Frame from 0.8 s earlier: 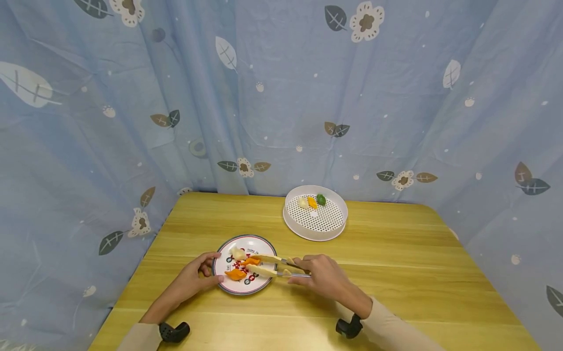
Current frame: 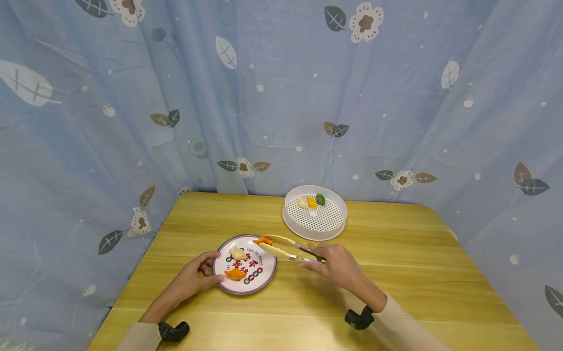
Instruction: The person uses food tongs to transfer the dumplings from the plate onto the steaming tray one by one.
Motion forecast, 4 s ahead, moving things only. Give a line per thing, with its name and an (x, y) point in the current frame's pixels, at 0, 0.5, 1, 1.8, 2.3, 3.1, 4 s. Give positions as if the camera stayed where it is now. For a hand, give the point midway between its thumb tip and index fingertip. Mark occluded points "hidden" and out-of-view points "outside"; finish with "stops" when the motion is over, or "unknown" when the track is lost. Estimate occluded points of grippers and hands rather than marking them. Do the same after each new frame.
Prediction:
food tongs with cream tips: (291, 250) (307, 235) (318, 226) (320, 218) (318, 217) (319, 215) (298, 229)
orange dumpling: (264, 241) (282, 222) (295, 212) (302, 207) stops
right hand: (300, 257) (314, 242) (324, 233) (325, 223) (318, 223) (320, 219) (303, 235)

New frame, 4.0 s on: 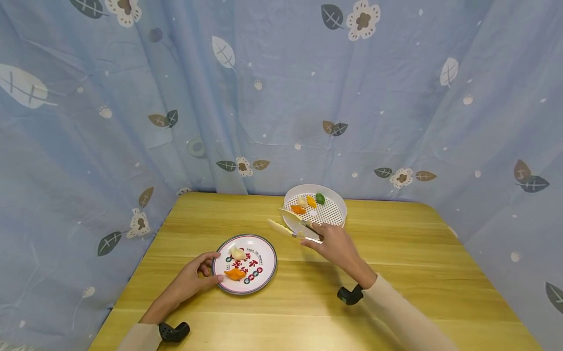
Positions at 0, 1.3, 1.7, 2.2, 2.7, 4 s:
food tongs with cream tips: (297, 228) (268, 255) (267, 257) (264, 258) (264, 257) (307, 227)
white dumpling: (238, 253) (238, 253) (238, 253) (238, 252) (238, 249) (285, 214)
right hand: (302, 234) (275, 259) (273, 260) (270, 263) (273, 261) (316, 234)

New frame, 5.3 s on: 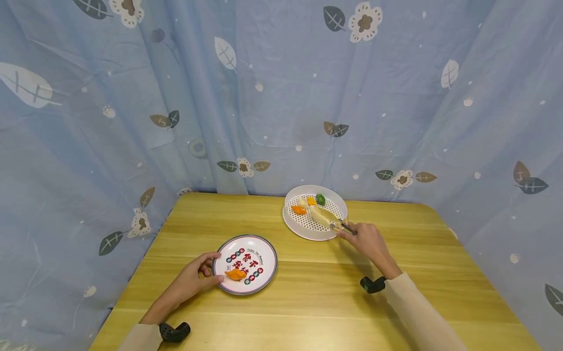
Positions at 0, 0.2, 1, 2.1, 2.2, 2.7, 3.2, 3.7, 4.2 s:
food tongs with cream tips: (333, 221) (333, 221) (331, 220) (309, 229) (302, 233) (287, 250) (275, 265) (271, 268) (269, 277)
right hand: (340, 228) (338, 227) (337, 231) (314, 236) (310, 240) (295, 258) (281, 270) (279, 272) (275, 283)

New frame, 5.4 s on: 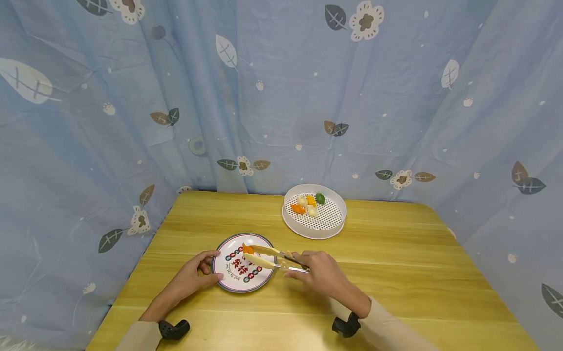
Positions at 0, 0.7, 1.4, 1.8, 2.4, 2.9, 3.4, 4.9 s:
food tongs with cream tips: (277, 259) (301, 236) (326, 222) (331, 220) (333, 217) (337, 216) stops
orange dumpling: (248, 250) (276, 222) (304, 208) (311, 206) (317, 206) (320, 203) (323, 204) (322, 210)
right hand: (285, 265) (308, 243) (333, 230) (339, 228) (340, 227) (343, 223) stops

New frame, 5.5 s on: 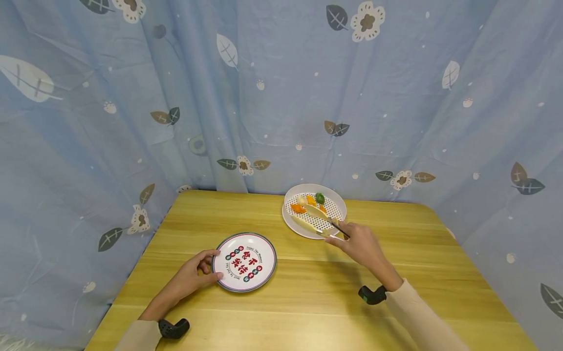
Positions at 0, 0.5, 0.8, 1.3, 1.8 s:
food tongs with cream tips: (322, 225) (306, 238) (296, 250) (286, 264) (285, 267)
right hand: (326, 231) (313, 245) (303, 256) (294, 268) (294, 272)

